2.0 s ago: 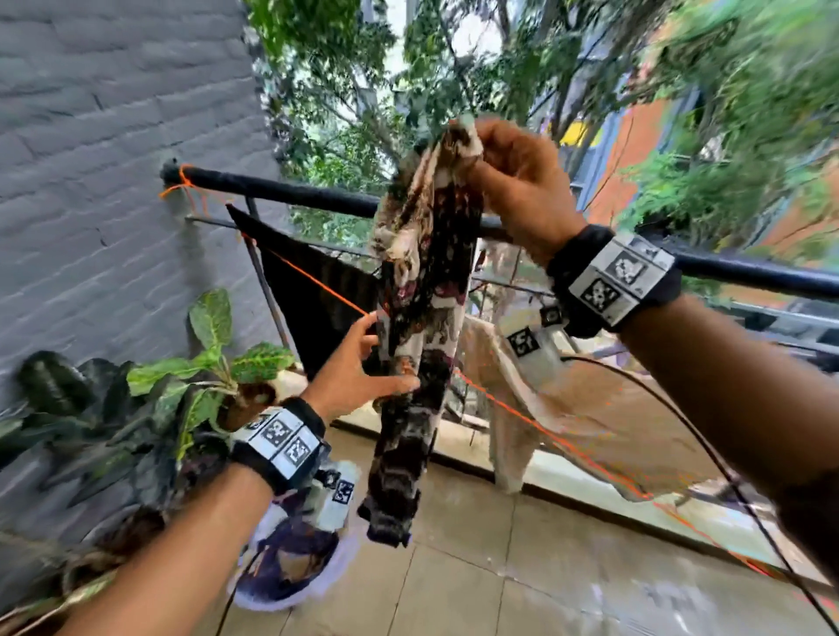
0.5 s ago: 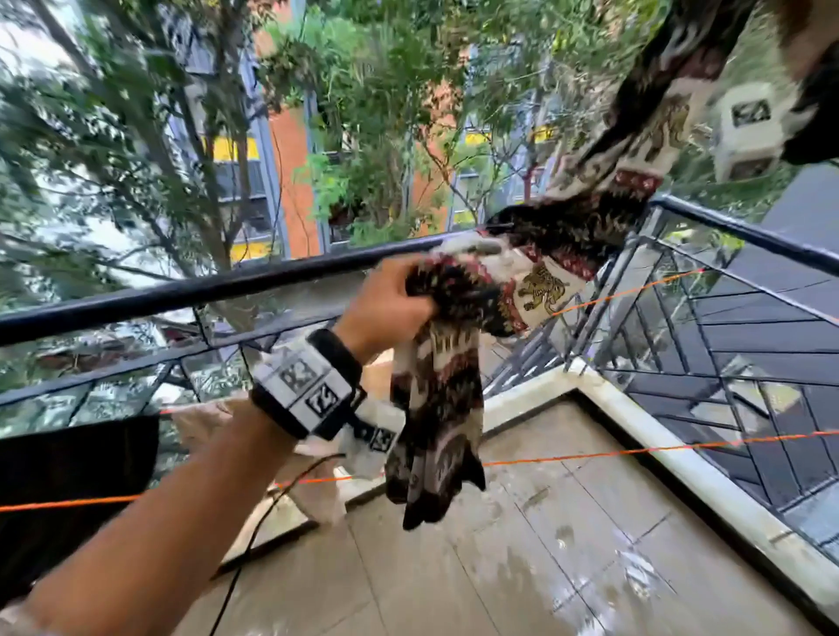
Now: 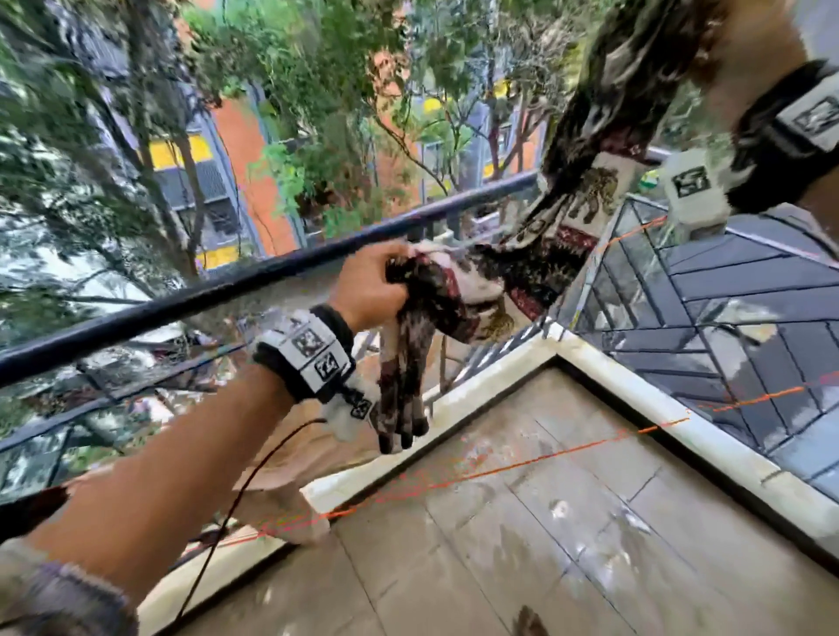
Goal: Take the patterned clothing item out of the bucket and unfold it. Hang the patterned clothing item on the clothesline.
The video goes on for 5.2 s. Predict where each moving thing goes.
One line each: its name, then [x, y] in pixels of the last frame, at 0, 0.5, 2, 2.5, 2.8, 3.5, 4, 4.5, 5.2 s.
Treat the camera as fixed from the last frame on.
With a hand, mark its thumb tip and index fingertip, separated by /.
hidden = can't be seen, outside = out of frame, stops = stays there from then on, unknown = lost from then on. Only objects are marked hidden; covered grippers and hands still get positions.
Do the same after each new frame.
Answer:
elephant-print patterned pants: hidden [533, 274] [524, 267] [568, 238] [530, 197] [522, 301] [518, 311] [512, 305] [501, 296]

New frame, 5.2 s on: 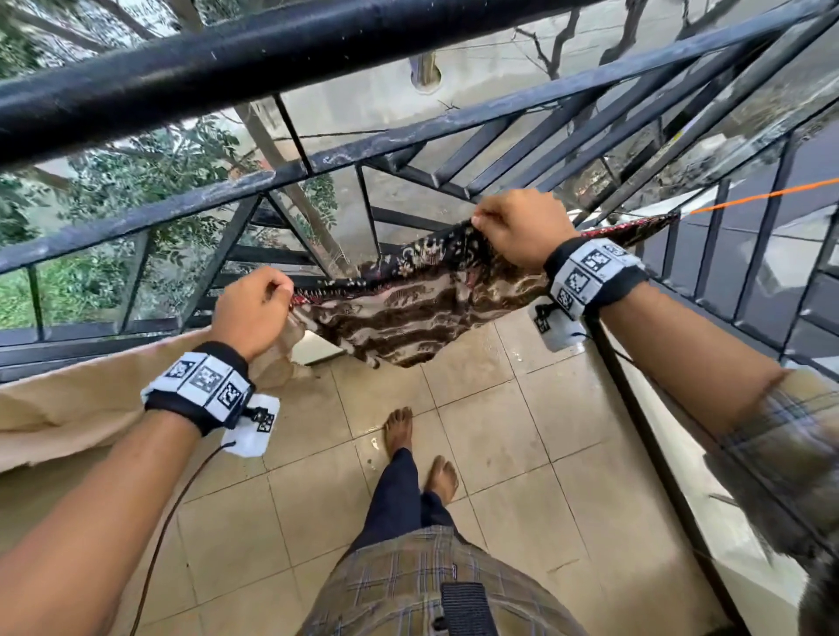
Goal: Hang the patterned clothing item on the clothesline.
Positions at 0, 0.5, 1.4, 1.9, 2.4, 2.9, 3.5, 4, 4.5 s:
elephant-print patterned pants: [446, 288] [457, 312] [508, 307] [546, 303] [562, 297] [539, 304] [504, 316] [515, 313] [502, 315]
left hand: [284, 285]/[293, 288] [304, 319]/[319, 322] [489, 326]/[482, 325] [494, 320]/[499, 331] [501, 244]/[484, 231] [435, 310]/[440, 305] [353, 338]/[347, 320] [341, 344]/[340, 328] [301, 365]/[300, 325]
right hand: [479, 215]/[477, 220] [486, 257]/[484, 258] [660, 254]/[655, 274] [708, 233]/[706, 249] [718, 148]/[712, 149] [658, 217]/[662, 231] [465, 306]/[455, 293] [543, 290]/[510, 277] [529, 281]/[515, 267]

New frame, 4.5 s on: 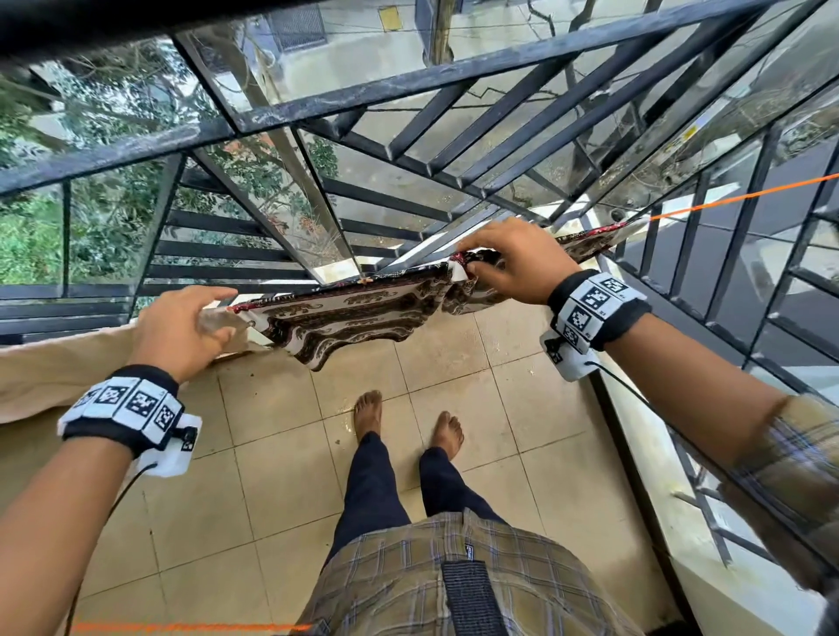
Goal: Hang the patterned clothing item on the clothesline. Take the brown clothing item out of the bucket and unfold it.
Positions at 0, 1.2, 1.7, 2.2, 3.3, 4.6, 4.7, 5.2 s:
elephant-print patterned pants: [426, 295] [467, 287] [485, 283] [508, 291] outside hidden hidden hidden
left hand: [234, 338]/[235, 296] [342, 318]/[342, 269] [379, 318]/[386, 278] [375, 298]/[379, 262] outside outside outside outside
right hand: [473, 264]/[461, 248] [617, 239]/[622, 216] [643, 242]/[656, 214] [648, 224]/[654, 203] outside outside outside outside

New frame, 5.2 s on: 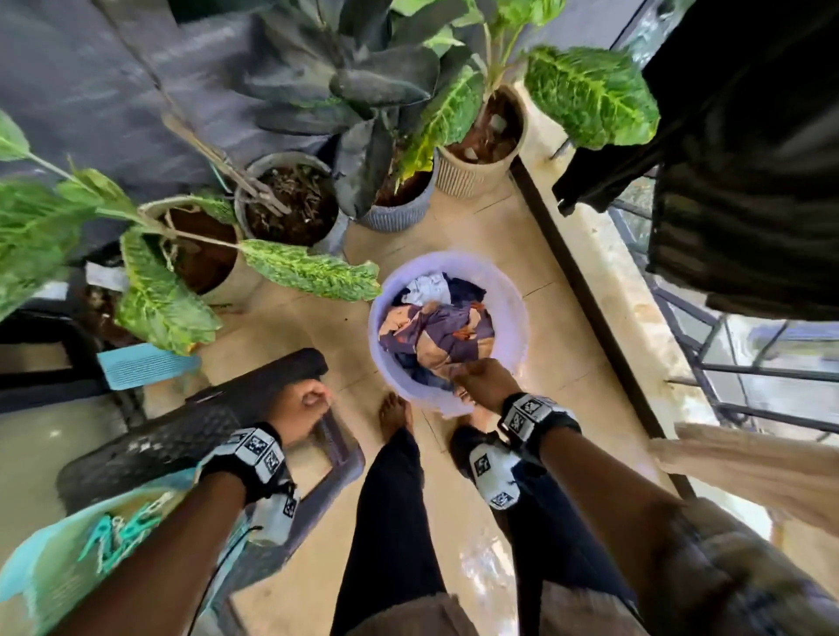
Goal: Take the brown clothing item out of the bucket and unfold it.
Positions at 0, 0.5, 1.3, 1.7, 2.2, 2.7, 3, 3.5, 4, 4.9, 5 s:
brown, orange and purple garment: [439, 336] [427, 330] [462, 331] [466, 333] [552, 349] [545, 337] [524, 319] [562, 297] [596, 258] [594, 210] [589, 233]
left hand: [322, 407]/[326, 406] [369, 352]/[365, 341] [375, 363]/[384, 353] [446, 345]/[468, 280] [590, 257]/[526, 279] [785, 145]/[664, 200] [799, 115]/[599, 171] [604, 148]/[481, 127] outside unknown
right hand: [455, 379]/[456, 389] [409, 327]/[409, 308] [432, 337]/[437, 339] [469, 310]/[473, 313] [589, 294]/[584, 280] [564, 303]/[587, 286] [562, 350]/[564, 287] [666, 313]/[666, 278] [719, 295]/[728, 280] [679, 325]/[695, 316] [676, 334]/[708, 327]

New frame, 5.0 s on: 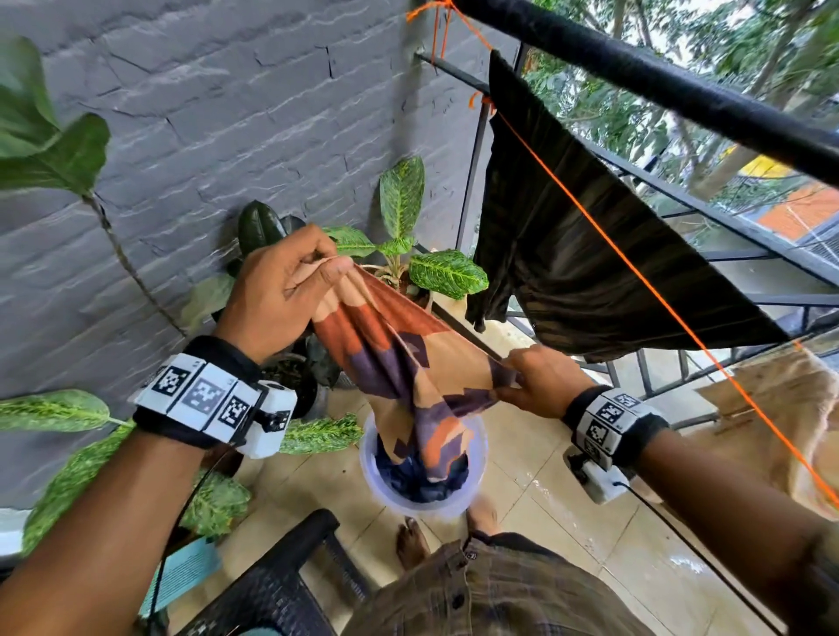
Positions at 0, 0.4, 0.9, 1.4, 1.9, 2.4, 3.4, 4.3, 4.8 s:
brown, orange and purple garment: [413, 367] [409, 374] [429, 388] [427, 413] [414, 410] [391, 435] [503, 442] [767, 599] outside
left hand: [346, 258]/[331, 271] [316, 276]/[307, 288] [293, 345]/[292, 346] [289, 366]/[292, 370] [350, 379]/[342, 383] [453, 364]/[428, 354] [602, 353]/[551, 380] [727, 343]/[647, 370] outside
right hand: [494, 391]/[510, 382] [519, 392]/[527, 381] [552, 383]/[564, 378] [535, 427]/[536, 389] [525, 375]/[530, 369] [408, 381]/[411, 372] [555, 417]/[551, 411] outside outside

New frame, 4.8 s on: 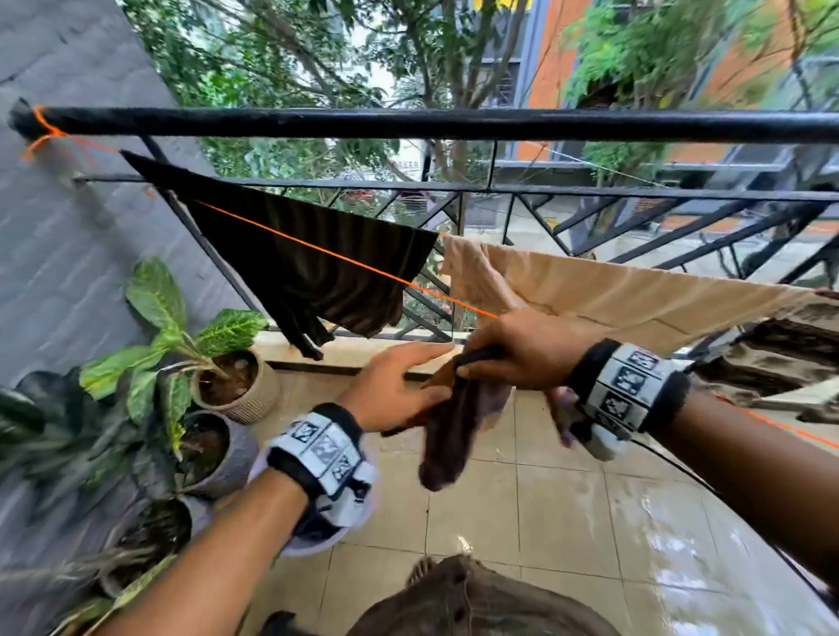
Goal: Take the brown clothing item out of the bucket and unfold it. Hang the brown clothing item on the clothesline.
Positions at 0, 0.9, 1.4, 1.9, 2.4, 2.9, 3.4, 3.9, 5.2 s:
brown, orange and purple garment: [459, 413] [421, 395] [433, 421] [456, 445] [497, 418] [702, 460] outside outside outside
left hand: [447, 394]/[451, 354] [342, 344]/[332, 357] [428, 403]/[443, 340] [469, 345]/[473, 358] [498, 289]/[503, 300] [737, 302]/[747, 324] outside outside outside
right hand: [460, 369]/[463, 363] [548, 404]/[573, 389] [455, 395]/[459, 371] [468, 409]/[487, 380] [564, 498]/[570, 479] [825, 558]/[788, 535] outside outside unknown

